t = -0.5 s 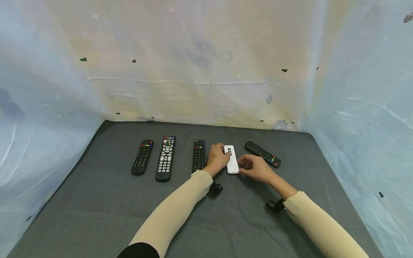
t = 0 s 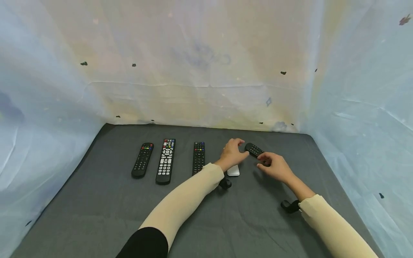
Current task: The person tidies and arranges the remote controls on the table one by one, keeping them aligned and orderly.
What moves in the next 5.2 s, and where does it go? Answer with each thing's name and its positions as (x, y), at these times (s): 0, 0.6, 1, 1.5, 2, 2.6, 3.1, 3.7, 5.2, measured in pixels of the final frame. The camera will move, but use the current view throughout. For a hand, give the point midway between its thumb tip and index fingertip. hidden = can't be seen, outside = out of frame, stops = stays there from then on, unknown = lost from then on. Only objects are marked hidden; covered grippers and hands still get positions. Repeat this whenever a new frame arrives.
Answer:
left hand: (244, 147) (250, 148) (251, 146) (250, 147) (249, 149) (249, 151) (248, 155) (250, 163) (252, 175)
right hand: (256, 163) (271, 160) (274, 161) (273, 162) (274, 162) (274, 160) (276, 159) (276, 158) (263, 155)

